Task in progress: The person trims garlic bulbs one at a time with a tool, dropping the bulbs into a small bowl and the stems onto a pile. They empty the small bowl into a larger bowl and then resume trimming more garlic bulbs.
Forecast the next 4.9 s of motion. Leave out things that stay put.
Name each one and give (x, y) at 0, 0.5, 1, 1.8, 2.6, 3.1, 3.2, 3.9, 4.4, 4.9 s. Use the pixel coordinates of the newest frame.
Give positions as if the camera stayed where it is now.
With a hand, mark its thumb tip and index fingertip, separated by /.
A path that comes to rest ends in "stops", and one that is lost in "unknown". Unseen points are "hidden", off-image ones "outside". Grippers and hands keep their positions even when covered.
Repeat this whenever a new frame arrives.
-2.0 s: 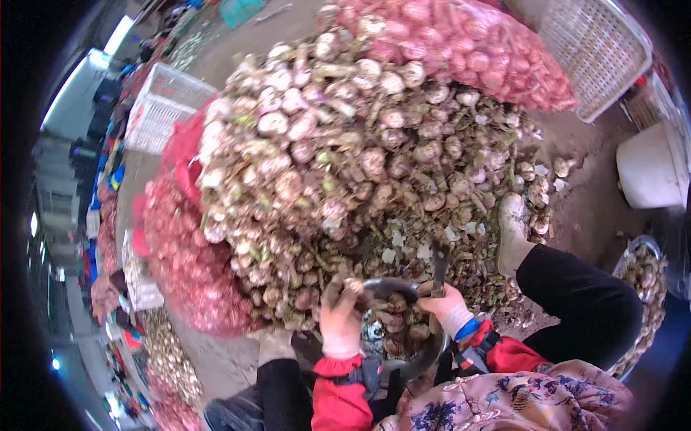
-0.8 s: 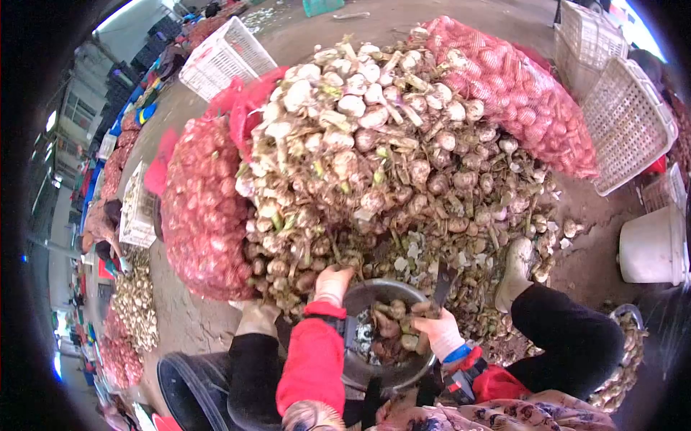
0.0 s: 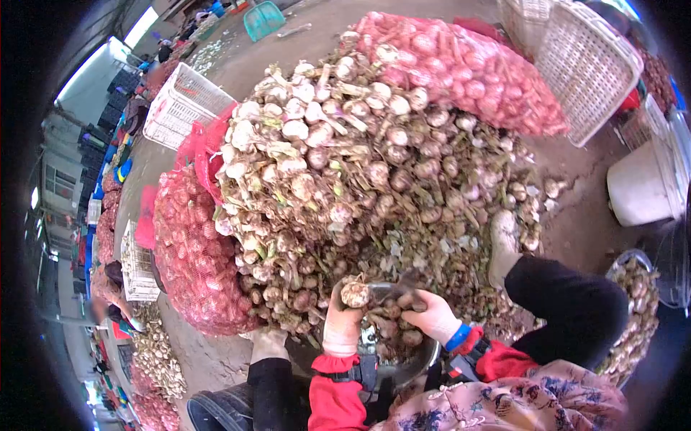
garlic trimming knife: (406, 289) (384, 362) (419, 314) (420, 301) (420, 287) (383, 368) (391, 366) (425, 323) (408, 315) (422, 295)
garlic bulb: (354, 293) (375, 350) (354, 360) hidden hidden hidden hidden hidden hidden hidden
garlic bulb: hidden hidden hidden hidden (337, 284) (376, 356) (382, 358) (355, 351) (377, 333) hidden
left hand: (366, 308)/(352, 279) (378, 349)/(371, 336) (375, 365)/(347, 343) (354, 296)/(342, 288) (359, 294)/(348, 274) (381, 362)/(370, 343) (391, 366)/(374, 345) (374, 359)/(347, 336) (364, 337)/(375, 332) (373, 239)/(364, 216)
right hand: (404, 315)/(403, 303) (411, 353)/(403, 344) (423, 324)/(420, 314) (417, 311)/(418, 303) (412, 312)/(411, 303) (412, 359)/(406, 350) (415, 358)/(408, 349) (424, 328)/(422, 320) (422, 326)/(419, 314) (417, 311)/(415, 302)

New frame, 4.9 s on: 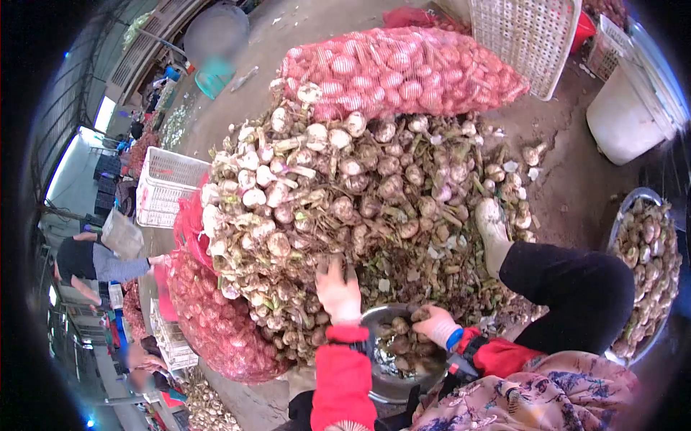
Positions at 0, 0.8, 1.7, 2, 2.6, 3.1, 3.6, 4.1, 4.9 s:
garlic trimming knife: (418, 309) (414, 309) (395, 346) (374, 397) (424, 319) (399, 337) (417, 306) (409, 296) (391, 379)
garlic bulb: hidden hidden (344, 376) (365, 390) (370, 393) (360, 374) hidden hidden hidden
garlic bulb: hidden hidden hidden hidden hidden hidden (366, 287) (355, 299) (382, 363)
left hand: (351, 275)/(336, 257) (344, 244)/(344, 231) (354, 387)/(341, 368) (385, 397)/(361, 381) (388, 396)/(359, 377) (376, 381)/(355, 361) (366, 288)/(366, 283) (368, 306)/(347, 299) (394, 373)/(370, 348)
right hand: (415, 326)/(414, 317) (411, 327)/(410, 317) (396, 361)/(390, 348) (399, 385)/(389, 379) (429, 327)/(427, 320) (416, 347)/(408, 337) (413, 325)/(413, 314) (399, 314)/(400, 297) (424, 368)/(415, 361)

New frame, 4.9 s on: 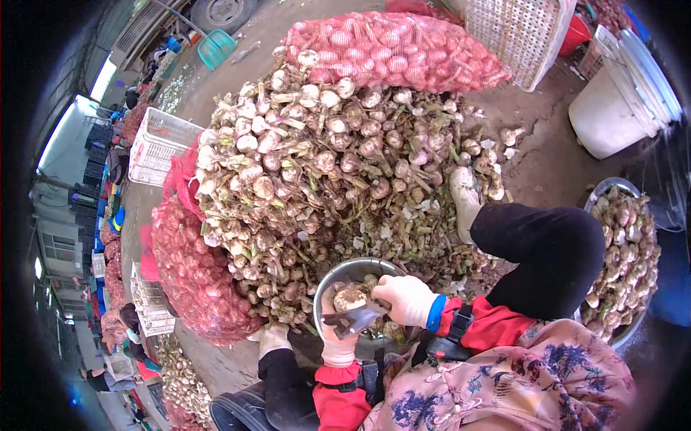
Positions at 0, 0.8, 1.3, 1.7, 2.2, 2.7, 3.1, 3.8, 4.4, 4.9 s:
garlic trimming knife: (356, 317) (364, 298) (410, 253) (396, 247) (412, 215) (359, 310) (366, 322) (365, 294) (412, 247) (409, 224)
garlic bulb: (349, 300) (306, 301) (348, 292) hidden hidden hidden hidden hidden hidden hidden
garlic bulb: hidden hidden hidden hidden (372, 237) (343, 296) (357, 306) (293, 305) (339, 315) hidden
left hand: (359, 308)/(339, 285) (315, 307)/(308, 290) (357, 291)/(349, 278) (372, 224)/(373, 217) (373, 257)/(371, 243) (330, 293)/(342, 281) (358, 309)/(361, 292) (309, 286)/(324, 281) (347, 305)/(357, 300) (372, 211)/(360, 200)
right hand: (390, 308)/(381, 300) (376, 299)/(374, 292) (402, 268)/(405, 258) (387, 266)/(387, 259) (387, 236)/(384, 220) (392, 303)/(382, 292) (397, 308)/(386, 297) (382, 291)/(379, 283) (409, 257)/(415, 243) (393, 247)/(395, 240)

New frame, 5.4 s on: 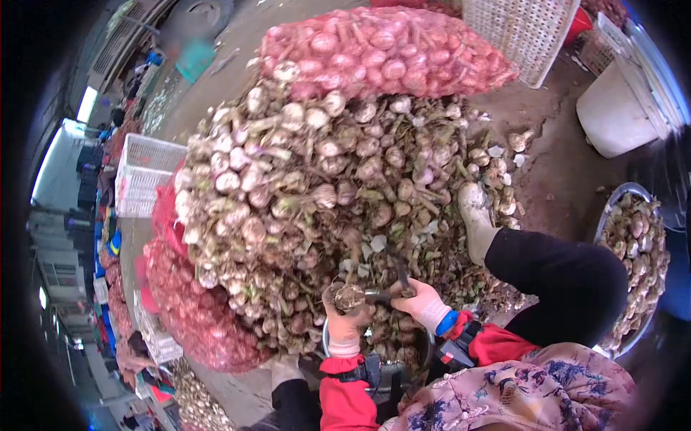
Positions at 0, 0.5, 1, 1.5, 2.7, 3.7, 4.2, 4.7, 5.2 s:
garlic trimming knife: (403, 277) (371, 361) (417, 289) (397, 301) (364, 360) (369, 350) (421, 278) (439, 251) (397, 310)
garlic bulb: (349, 297) (361, 352) (350, 362) (339, 355) hidden hidden hidden hidden hidden
garlic bulb: hidden hidden hidden hidden (353, 349) (336, 358) hidden hidden hidden
garlic bulb: hidden hidden hidden hidden hidden hidden hidden (382, 252) (366, 338)
left hand: (367, 305)/(338, 284) (363, 355)/(349, 336) (371, 364)/(338, 346) (334, 362)/(343, 341) (381, 361)/(354, 338) (333, 362)/(343, 343) (374, 306)/(360, 294) (395, 252)/(391, 247) (386, 346)/(360, 322)
right hand: (392, 301)/(393, 289) (402, 354)/(392, 342) (413, 302)/(412, 293) (408, 323)/(405, 311) (393, 351)/(384, 341) (387, 348)/(378, 339) (415, 292)/(418, 282) (416, 275)/(419, 268) (387, 339)/(380, 326)

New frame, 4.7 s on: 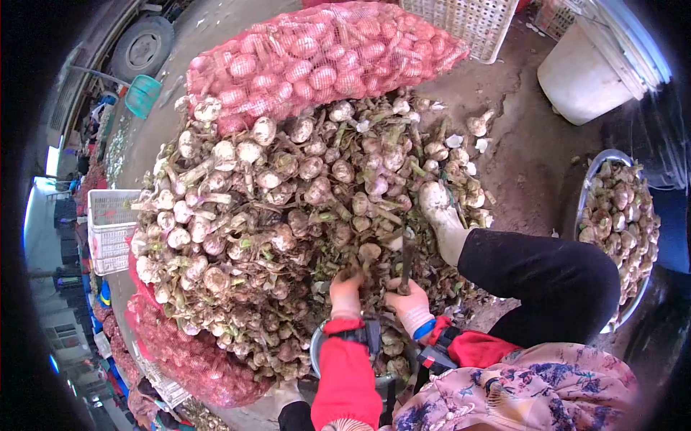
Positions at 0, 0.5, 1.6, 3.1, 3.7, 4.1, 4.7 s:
garlic trimming knife: (406, 264) (367, 342) (357, 375) (412, 265) (378, 362) (371, 403) (365, 376)
garlic bulb: (348, 275) (345, 369) (322, 392) hidden hidden hidden hidden
garlic bulb: hidden hidden hidden (329, 287) (348, 370) (357, 399) (302, 411)
left hand: (360, 272)/(356, 266) (366, 375)/(336, 354) (328, 394)/(330, 377) (318, 301)/(320, 295) (370, 372)/(339, 360) (372, 402)/(352, 391) (307, 402)/(317, 385)
right hand: (386, 294)/(389, 285) (363, 372)/(354, 359) (370, 374)/(363, 370) (389, 289)/(389, 277) (385, 369)/(374, 359) (397, 383)/(385, 379) (375, 370)/(368, 367)

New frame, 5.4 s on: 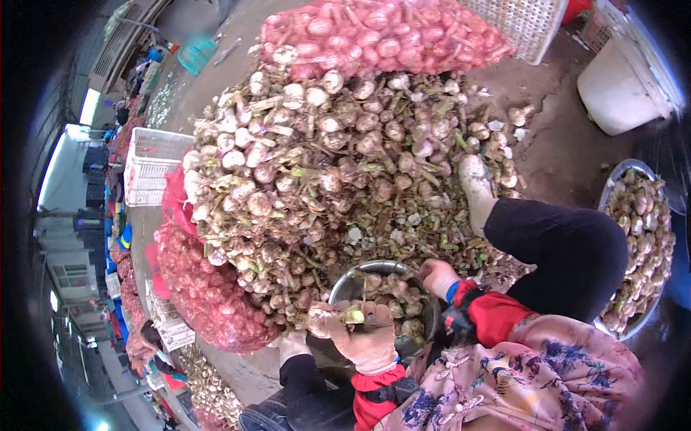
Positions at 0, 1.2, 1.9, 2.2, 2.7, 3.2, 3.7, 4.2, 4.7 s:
garlic trimming knife: (421, 274) (441, 214) (368, 340) (376, 346) (392, 329) (384, 310) (431, 254) (433, 226) (434, 227)
garlic bulb: (382, 191) (369, 221) (353, 334) (364, 337) (368, 334) (319, 326) (353, 315) hidden hidden
garlic bulb: hidden hidden hidden hidden hidden hidden hidden (389, 196) (371, 241)
left hand: (327, 319)/(340, 310) (376, 231)/(360, 218) (376, 347)/(352, 323) (367, 336)/(359, 317) (394, 342)/(355, 316) (317, 338)/(318, 316) (332, 323)/(349, 310) (394, 203)/(382, 190) (371, 249)/(364, 237)
right hand: (418, 280)/(418, 274) (413, 230)/(416, 219) (396, 331)/(387, 322) (406, 330)/(393, 324) (404, 320)/(393, 311) (395, 307)/(389, 298) (423, 264)/(428, 254) (416, 250)/(419, 245) (415, 250)/(418, 243)

